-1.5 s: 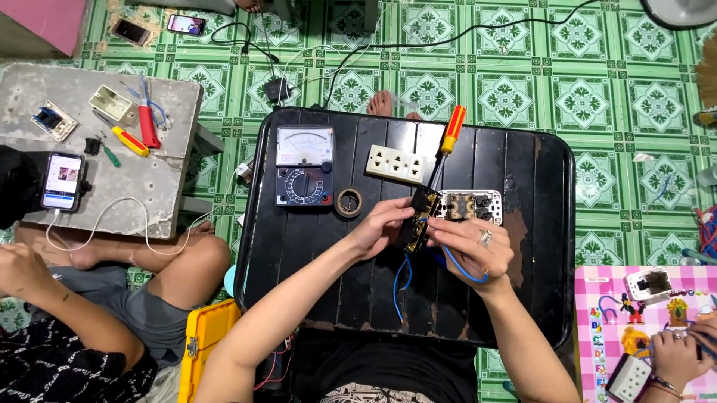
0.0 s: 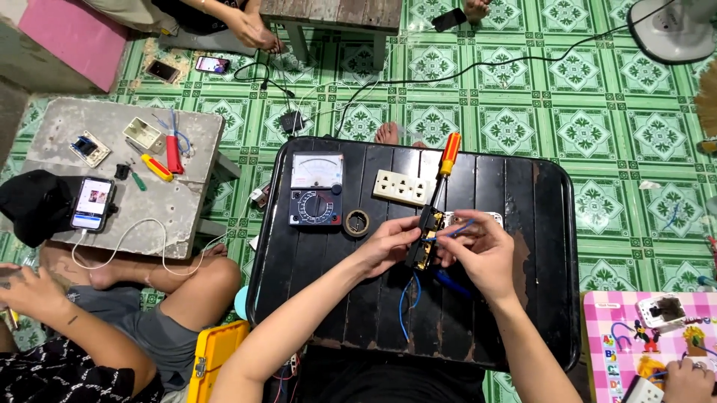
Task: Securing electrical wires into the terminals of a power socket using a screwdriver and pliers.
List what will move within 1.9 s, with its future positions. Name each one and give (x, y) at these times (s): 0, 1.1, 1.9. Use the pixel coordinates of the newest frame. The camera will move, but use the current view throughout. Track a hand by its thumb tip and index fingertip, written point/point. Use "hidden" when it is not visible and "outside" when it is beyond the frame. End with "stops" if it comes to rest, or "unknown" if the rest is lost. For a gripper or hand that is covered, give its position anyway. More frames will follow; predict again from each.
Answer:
short blue wire: (457, 229) (440, 236) (397, 264)
right hand: (443, 239)/(455, 214) (455, 225)/(446, 213) (441, 241)/(439, 236)

